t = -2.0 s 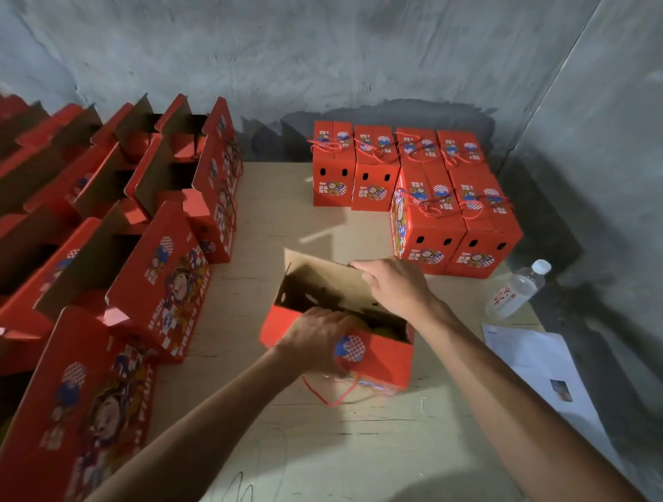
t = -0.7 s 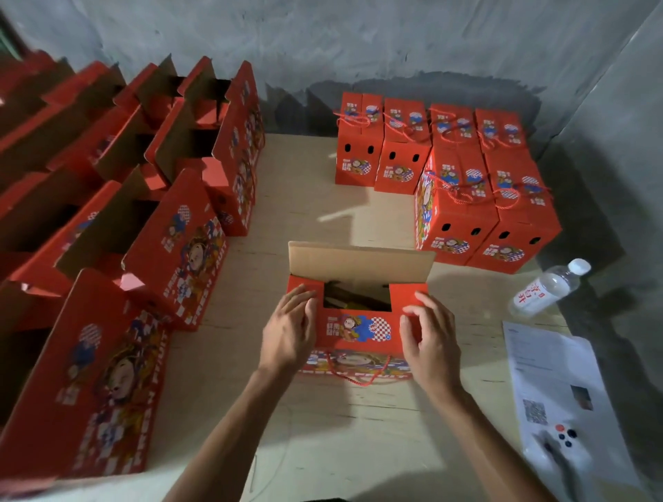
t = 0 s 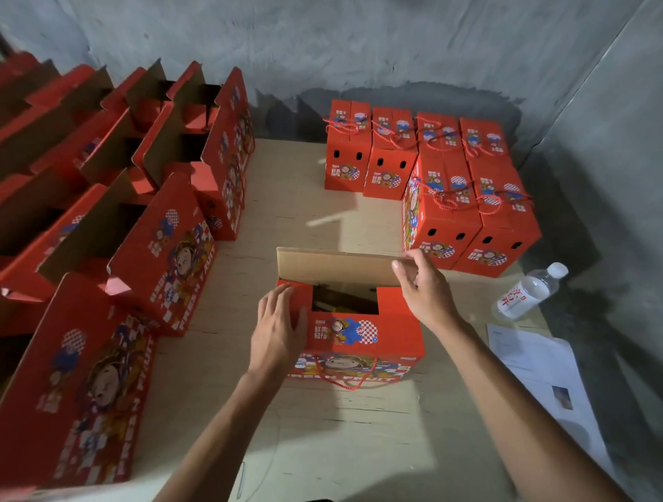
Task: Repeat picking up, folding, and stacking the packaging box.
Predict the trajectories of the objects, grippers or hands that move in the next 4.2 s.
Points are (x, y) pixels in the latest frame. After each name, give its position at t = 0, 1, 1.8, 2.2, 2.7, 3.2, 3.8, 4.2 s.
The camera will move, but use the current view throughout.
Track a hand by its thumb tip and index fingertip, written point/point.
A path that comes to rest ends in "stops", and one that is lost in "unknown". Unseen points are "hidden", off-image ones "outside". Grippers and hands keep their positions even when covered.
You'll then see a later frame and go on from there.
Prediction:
red fruit gift box: (350, 326) (342, 331) (346, 328) (341, 324) (343, 320) stops
left hand: (304, 306)/(294, 290) (306, 292)/(292, 283) (319, 305)/(307, 296) (323, 304)/(319, 287) (302, 301)/(313, 290) (286, 301)/(297, 289) (300, 306)/(300, 305) (308, 306)/(299, 301)
right hand: (397, 262)/(402, 260) (404, 295)/(404, 282) (391, 315)/(409, 305) (389, 311)/(407, 306) (374, 310)/(379, 302) (408, 317)/(413, 305) (399, 315)/(410, 309) (400, 318)/(409, 320)

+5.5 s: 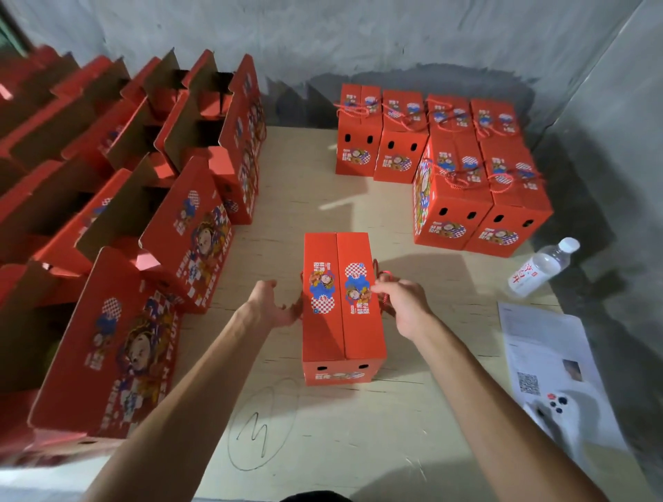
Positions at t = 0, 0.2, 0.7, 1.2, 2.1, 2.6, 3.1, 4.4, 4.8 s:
red fruit gift box: (342, 305) (342, 306) (335, 288) (384, 181) (401, 186) stops
red fruit gift box: (88, 347) (88, 347) (88, 347) (88, 347) (88, 347) (68, 390) (83, 381) (371, 321) (374, 327)
left hand: (283, 278)/(293, 299) (286, 217)/(296, 226) (322, 217)/(314, 217) (387, 189)/(359, 155) (331, 184)/(329, 186) (55, 299)/(63, 290) outside/(23, 312) (418, 357)/(378, 361) (349, 336)/(328, 318)
right hand: (369, 292)/(374, 287) (344, 265)/(337, 265) (335, 185)/(337, 190) (400, 87)/(398, 101) (315, 149)/(316, 140) (70, 288)/(110, 284) (141, 311)/(148, 298) (385, 284)/(389, 253) (430, 309)/(470, 256)

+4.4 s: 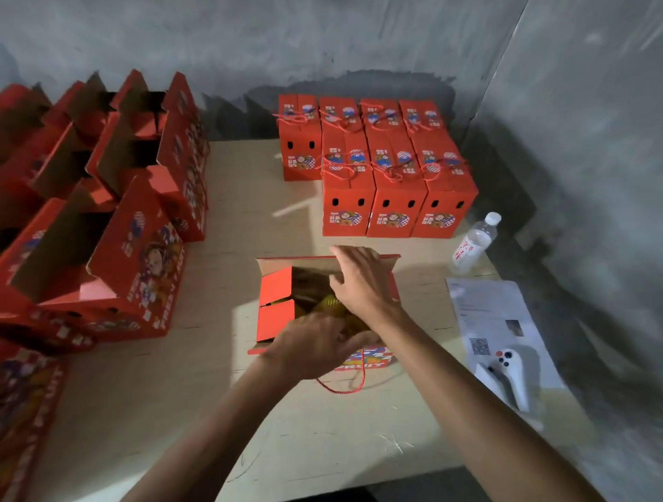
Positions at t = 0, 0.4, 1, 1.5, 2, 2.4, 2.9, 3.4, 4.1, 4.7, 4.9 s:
red fruit gift box: (326, 311) (330, 315) (333, 317) (333, 317) (334, 323) (333, 324) (330, 323) (331, 322) stops
left hand: (369, 333)/(337, 345) (306, 327)/(287, 315) (285, 275)/(259, 240) (278, 273)/(281, 262) (286, 311)/(271, 276) (290, 303)/(268, 283) (287, 328)/(292, 330) (286, 317)/(287, 317) (310, 302)/(307, 303) (313, 292)/(306, 302) (318, 298)/(305, 273)
right hand: (336, 274)/(336, 245) (379, 290)/(406, 237) (385, 304)/(401, 243) (378, 286)/(390, 261) (375, 304)/(382, 276) (366, 292)/(398, 288) (386, 315)/(374, 317) (397, 316)/(394, 313) (361, 287)/(372, 304) (351, 280)/(359, 296) (345, 288)/(348, 270)

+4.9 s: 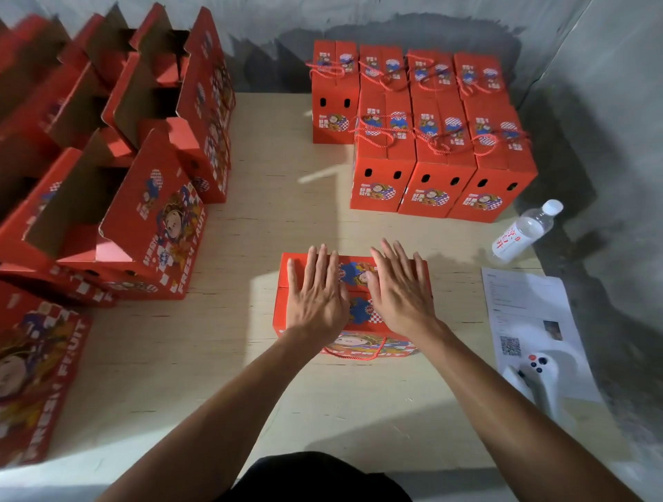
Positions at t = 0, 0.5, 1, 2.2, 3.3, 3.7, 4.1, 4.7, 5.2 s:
red fruit gift box: (352, 305) (345, 310) (353, 317) (345, 274) (332, 139) stops
red fruit gift box: (124, 219) (124, 219) (124, 219) (124, 219) (124, 219) (124, 219) (141, 214) (226, 244) (343, 267)
left hand: (341, 282)/(329, 252) (368, 328)/(348, 260) (305, 319)/(276, 315) (359, 309)/(304, 230) (322, 157)/(312, 120) (261, 155)/(256, 134) (65, 194)/(44, 181) (168, 233)/(176, 231) (382, 297)/(379, 316)
right hand: (371, 274)/(377, 254) (360, 269)/(389, 273) (379, 300)/(392, 341) (318, 158)/(327, 168) (318, 82)/(321, 93) (240, 118)/(254, 113) (89, 196)/(142, 178) (243, 192)/(237, 180) (374, 218)/(361, 197)

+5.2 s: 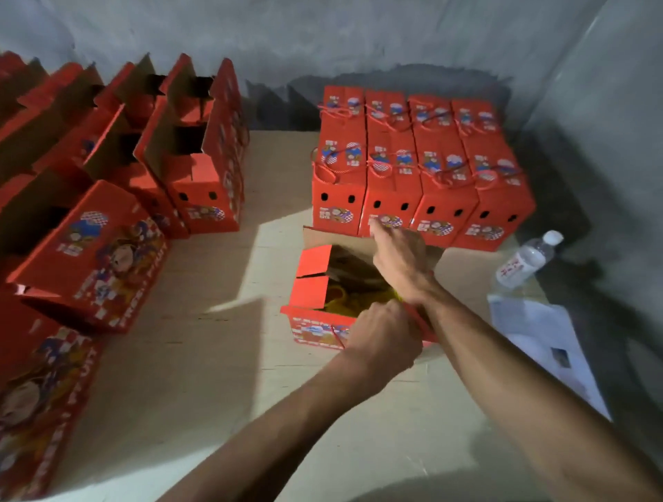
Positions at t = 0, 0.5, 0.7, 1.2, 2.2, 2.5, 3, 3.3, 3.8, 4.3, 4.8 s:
red fruit gift box: (357, 295) (359, 298) (364, 295) (366, 302) (358, 310) (361, 311) (355, 313) (332, 300) (362, 307) (359, 311) (359, 315)
left hand: (402, 323)/(400, 342) (378, 312)/(371, 312) (366, 302)/(348, 296) (338, 305)/(317, 260) (341, 303)/(325, 268) (326, 293)/(317, 260) (338, 302)/(321, 265) (326, 309)/(294, 288) (363, 351)/(386, 301) (409, 347)/(392, 302) (418, 349)/(396, 301)
right hand: (389, 248)/(376, 229) (392, 300)/(382, 279) (414, 281)/(419, 281) (436, 311)/(469, 310) (408, 308)/(421, 288) (414, 300)/(427, 292) (420, 296)/(430, 295) (388, 266)/(410, 240) (393, 259)/(367, 236) (442, 268)/(465, 269) (424, 288)/(447, 263)

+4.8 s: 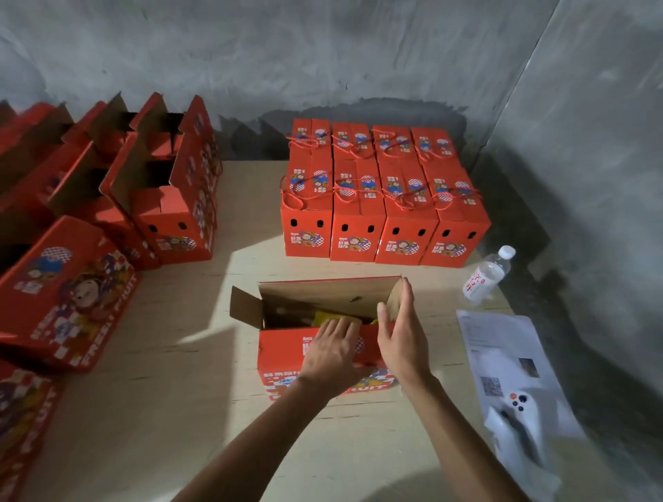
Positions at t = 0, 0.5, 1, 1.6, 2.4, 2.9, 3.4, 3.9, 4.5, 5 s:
left hand: (382, 366)/(360, 320) (319, 304)/(299, 270) (297, 329)/(304, 320) (307, 332)/(286, 313) (291, 317)/(291, 309) (288, 316)/(292, 310) (277, 311)/(286, 306) (325, 326)/(324, 310) (282, 312)/(291, 297) (270, 309)/(272, 299)
right hand: (384, 306)/(404, 280) (367, 314)/(375, 302) (374, 309)/(401, 285) (363, 334)/(378, 300) (373, 328)/(380, 308) (382, 328)/(385, 313) (388, 325)/(387, 308) (371, 319)/(387, 318) (385, 323)/(390, 316) (386, 318)/(394, 322)

